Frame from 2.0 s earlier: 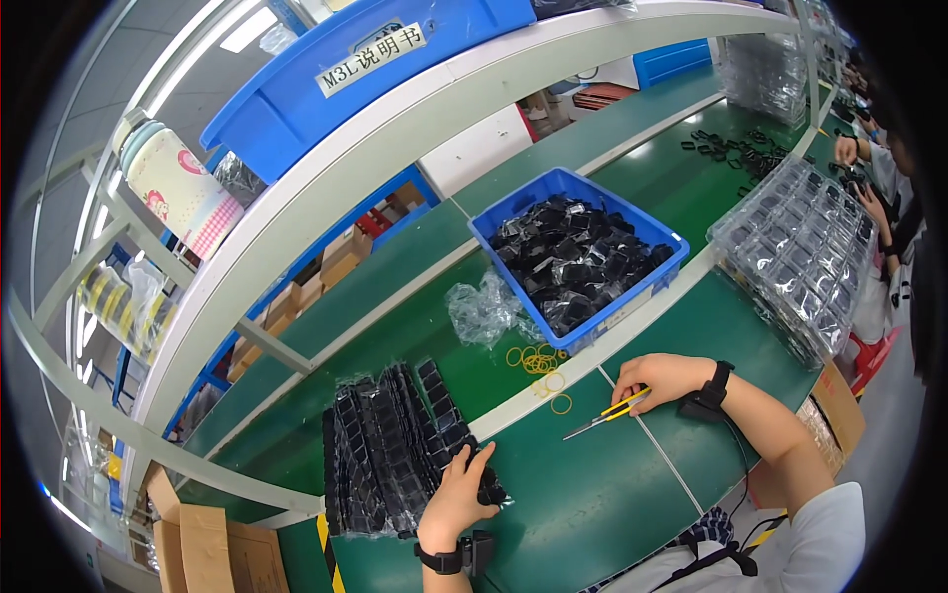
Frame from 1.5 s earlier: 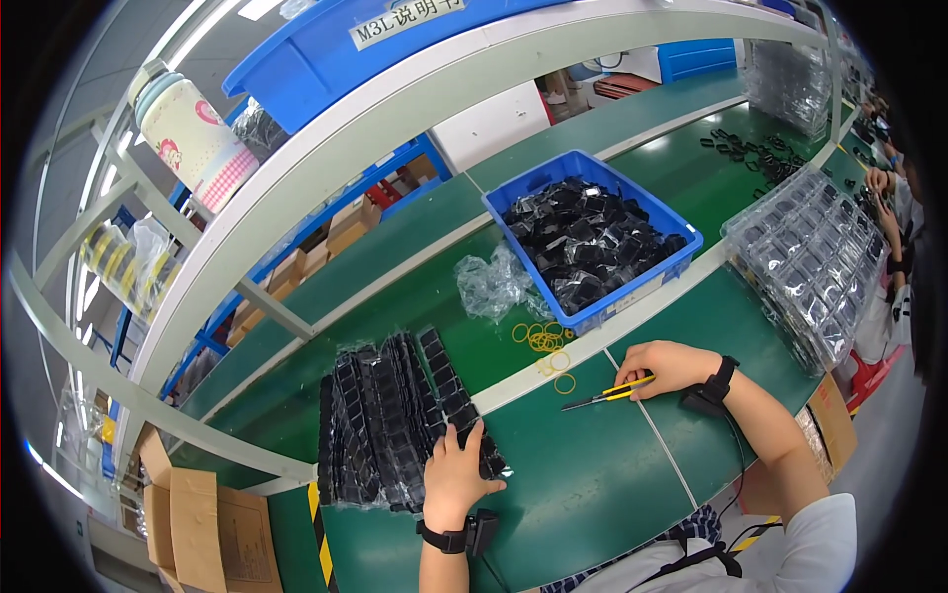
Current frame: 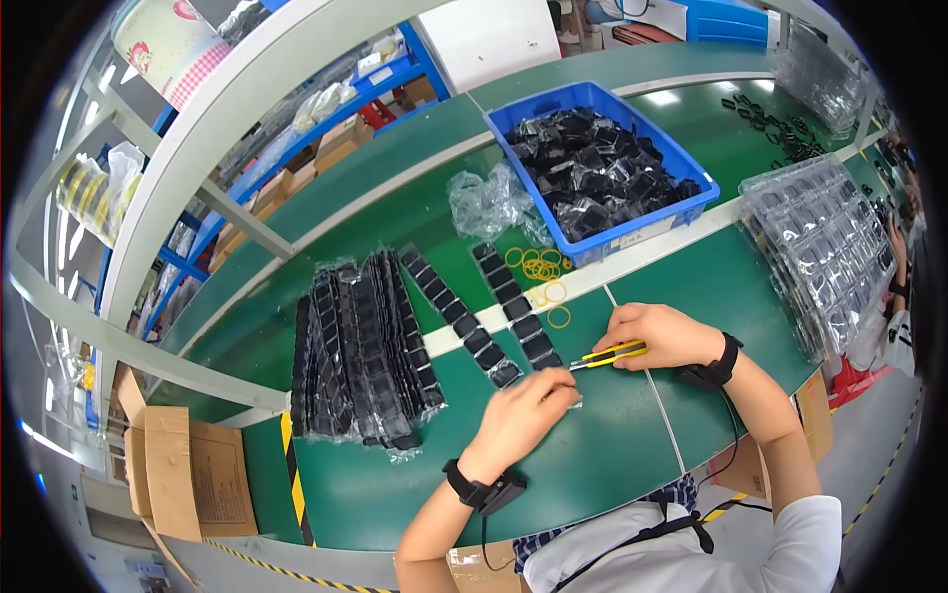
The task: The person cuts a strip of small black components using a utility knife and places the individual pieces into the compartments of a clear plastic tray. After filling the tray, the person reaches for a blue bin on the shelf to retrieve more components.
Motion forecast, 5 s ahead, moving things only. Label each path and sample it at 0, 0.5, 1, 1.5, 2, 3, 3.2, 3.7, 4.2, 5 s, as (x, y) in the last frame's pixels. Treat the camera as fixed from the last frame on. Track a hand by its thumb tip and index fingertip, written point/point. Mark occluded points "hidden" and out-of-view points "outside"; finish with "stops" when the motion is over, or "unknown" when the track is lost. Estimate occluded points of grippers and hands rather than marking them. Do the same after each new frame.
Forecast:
yellow utility knife: (604, 356) (595, 369) (581, 365) (571, 362) (572, 366) (594, 359) (599, 359) (602, 358) (573, 356) (601, 367)
strip of bagged black components: (458, 316) (458, 316) (458, 316) (458, 316) (458, 316) (458, 316) (458, 316) (429, 315) stops
left hand: (565, 405)/(575, 392) (551, 384)/(548, 377) (551, 383)/(550, 375) (550, 383)/(552, 376) (548, 385)/(550, 376) (551, 386)/(551, 378) (545, 384)/(545, 377) (494, 399)/(492, 391) (543, 411)/(543, 392) (533, 387)/(535, 374)
right hand: (622, 367)/(604, 352) (617, 373)/(595, 365) (603, 368)/(580, 366) (590, 360)/(565, 365) (591, 361)/(569, 368) (617, 345)/(593, 352) (620, 344)/(597, 351) (623, 345)/(600, 352) (606, 351)/(578, 345) (597, 328)/(581, 329)

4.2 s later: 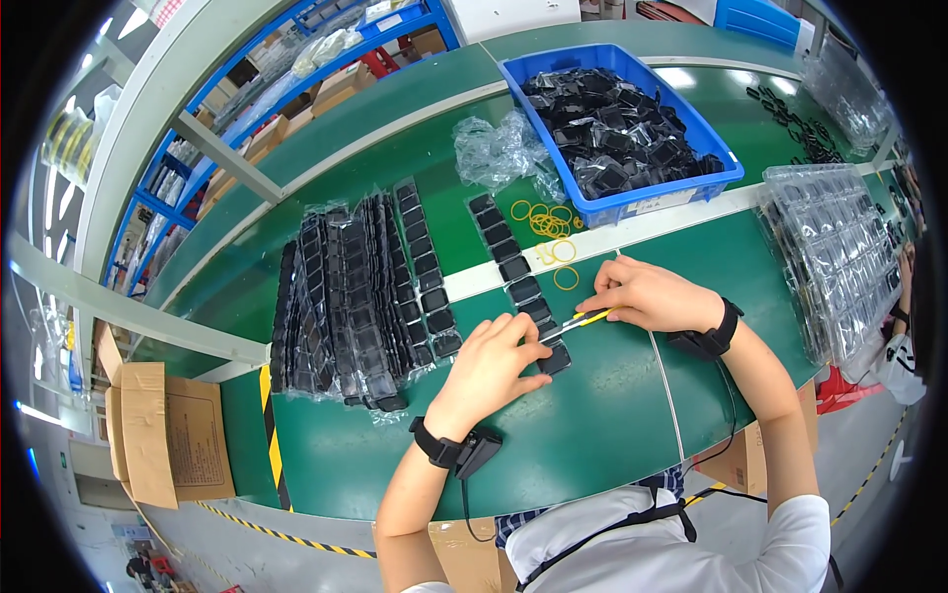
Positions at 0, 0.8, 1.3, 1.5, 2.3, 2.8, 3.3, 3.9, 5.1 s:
yellow utility knife: (581, 320) (610, 335) (610, 335) (603, 339) (601, 340) (601, 340) (601, 340) (601, 340) (573, 338)
left hand: (543, 377)/(544, 356) (533, 350)/(536, 336) (533, 349)/(531, 337) (537, 350)/(535, 335) (537, 346)/(533, 336) (539, 343)/(533, 326) (630, 401)/(613, 390) (639, 404)/(616, 399) (532, 347)/(525, 338)
right hand: (613, 319)/(585, 309) (608, 293)/(590, 293) (598, 302)/(589, 293) (610, 348)/(591, 329) (599, 310)/(591, 310) (637, 227)/(626, 235) (592, 198)/(581, 213) (533, 268)/(534, 263) (588, 355)/(569, 341)

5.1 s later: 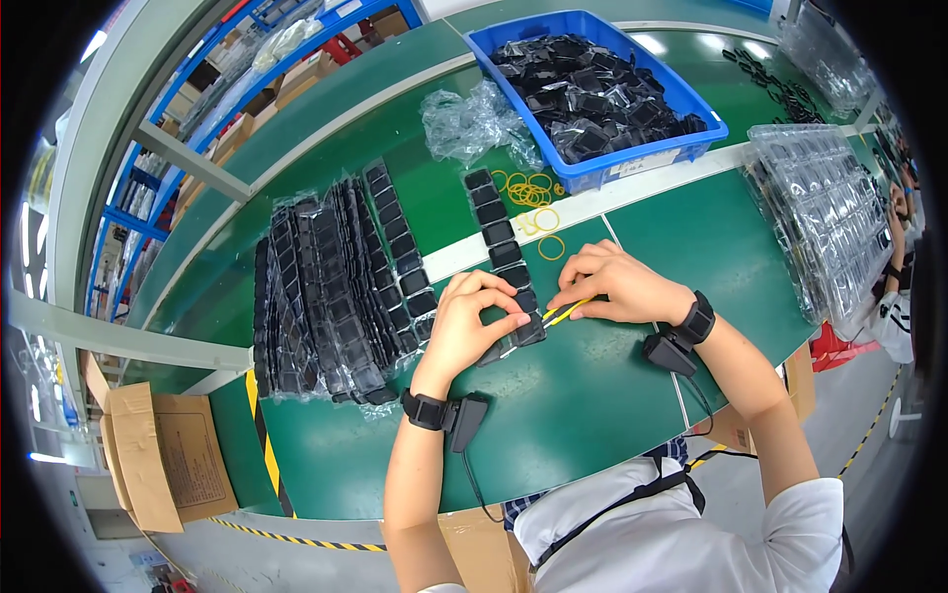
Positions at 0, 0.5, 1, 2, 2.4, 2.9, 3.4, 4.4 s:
yellow utility knife: (564, 310) (570, 309) (569, 287) (567, 296) (579, 302) (568, 266) (593, 292) (590, 300)
small bagged black component: hidden (529, 329) (486, 350) (486, 354) (486, 354) hidden hidden hidden
small bagged black component: hidden hidden hidden hidden (518, 319) (481, 346) hidden hidden
left hand: (520, 322)/(512, 313) (521, 321)/(514, 310) (478, 341)/(470, 326) (522, 311)/(515, 301) (515, 313)/(506, 301) (475, 337)/(469, 316) (506, 333)/(507, 316) (500, 309)/(497, 301)
right hand: (580, 326)/(559, 313) (589, 309)/(569, 299) (586, 298)/(570, 283) (582, 308)/(564, 295) (596, 300)/(576, 294) (586, 278)/(569, 266) (565, 301)/(551, 296) (563, 302)/(549, 299)

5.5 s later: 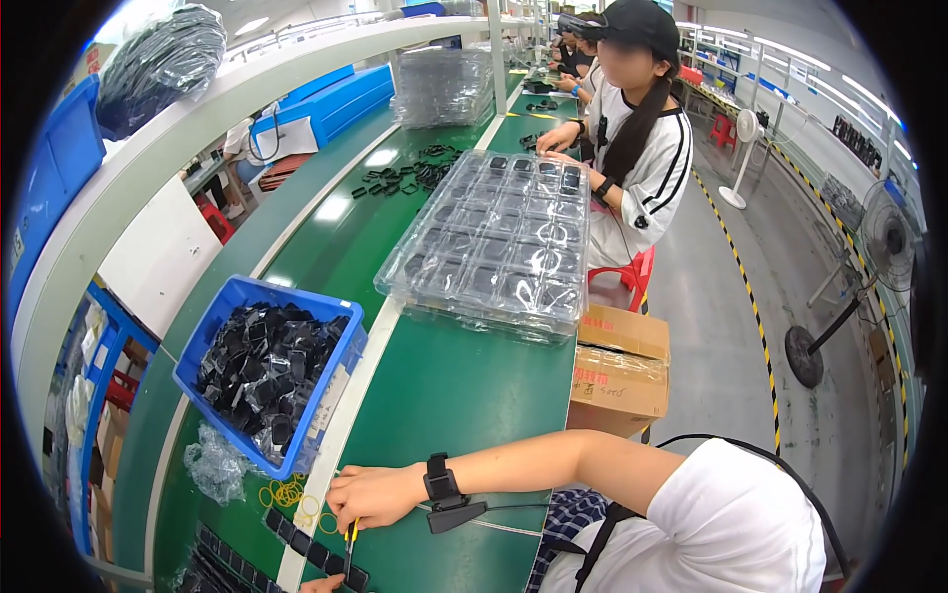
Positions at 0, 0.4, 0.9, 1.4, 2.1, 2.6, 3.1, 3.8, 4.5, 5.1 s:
yellow utility knife: (351, 535) (348, 537) (348, 538) (365, 547) (365, 548) (357, 553) (363, 556) (368, 532) (348, 534) (370, 541)
strip of bagged black components: (314, 550) (312, 550) (311, 549) (317, 554) (319, 555) (319, 554) (321, 555) (324, 558) (322, 554) (337, 565)
left hand: outside/(346, 587) (364, 591)/(352, 586) (363, 592)/(357, 588) (354, 590)/(348, 586) (346, 580)/(339, 577) (344, 579)/(339, 577) (347, 578)/(342, 577) outside (365, 588)/(350, 578) (356, 579)/(348, 574)
right hand: (363, 530)/(352, 534) (362, 531)/(354, 533) (362, 534)/(356, 534) (377, 543)/(366, 550) (380, 542)/(366, 551) (362, 542)/(357, 553) (372, 546)/(365, 556) (375, 518)/(364, 529) (366, 526)/(348, 528) (380, 536)/(371, 547)

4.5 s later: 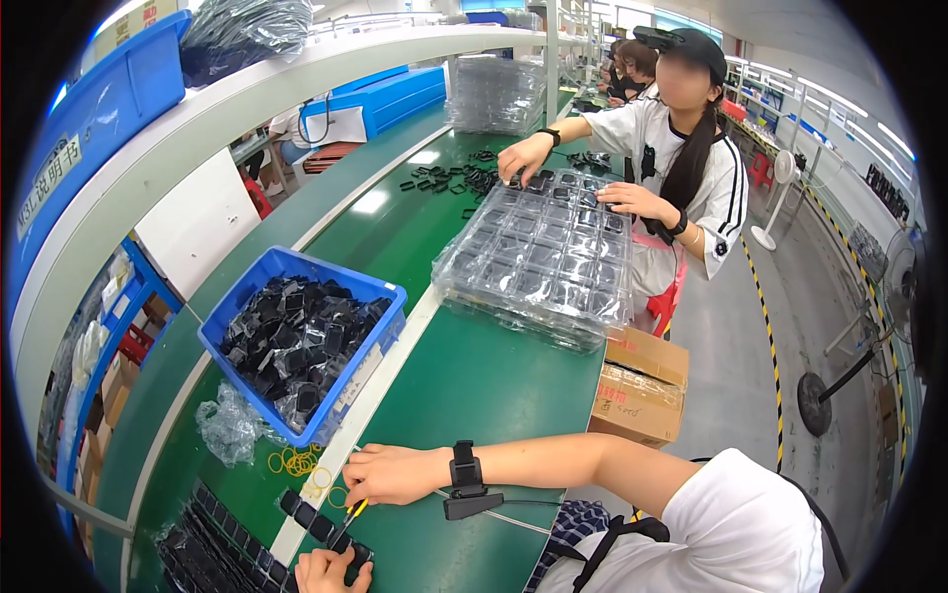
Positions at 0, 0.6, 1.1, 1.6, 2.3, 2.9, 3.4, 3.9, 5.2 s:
yellow utility knife: (354, 513) (376, 522) (375, 533) (374, 533) (369, 532) (371, 527) (375, 520) (378, 529) (394, 570)
strip of bagged black components: (324, 529) (337, 542) (339, 542) (340, 543) (337, 543) (336, 543) (339, 543) (341, 542) (338, 554)
left hand: (363, 568)/(350, 556) (355, 558)/(348, 552) (354, 558)/(348, 554) (358, 558)/(351, 554) (356, 556)/(352, 553) (354, 551)/(349, 552) unknown
right hand: (374, 507)/(355, 507) (386, 518)/(375, 528) (388, 526)/(375, 536) (382, 523)/(370, 533) (377, 518)/(369, 531) (379, 514)/(371, 526) (388, 515)/(374, 526) (390, 520)/(378, 529) (408, 571)/(391, 578)

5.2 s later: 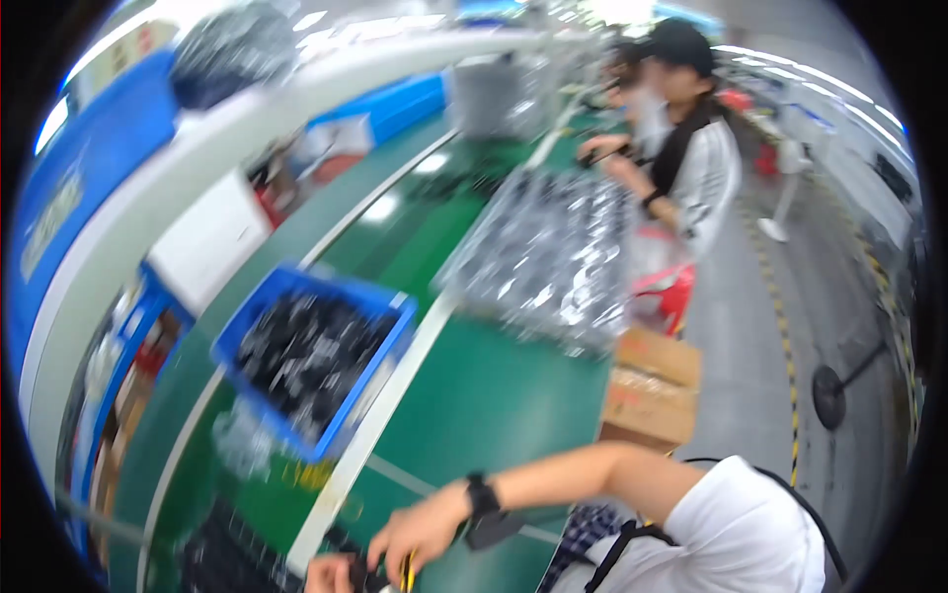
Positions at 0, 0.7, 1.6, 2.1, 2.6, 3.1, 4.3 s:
yellow utility knife: (406, 574) hidden (392, 538) (379, 518) (374, 516) hidden (375, 518)
strip of bagged black components: (353, 557) (336, 530) (336, 533) (347, 534) stops
left hand: (343, 568)/(342, 565) (332, 557)/(330, 553) (355, 589)/(351, 580) outside/(360, 571) outside/(371, 571) outside/(384, 566) outside/(351, 578)
right hand: (419, 575)/(403, 582) (399, 573)/(391, 578) (402, 558)/(388, 565) (388, 529)/(368, 532) (389, 521)/(368, 522) unknown

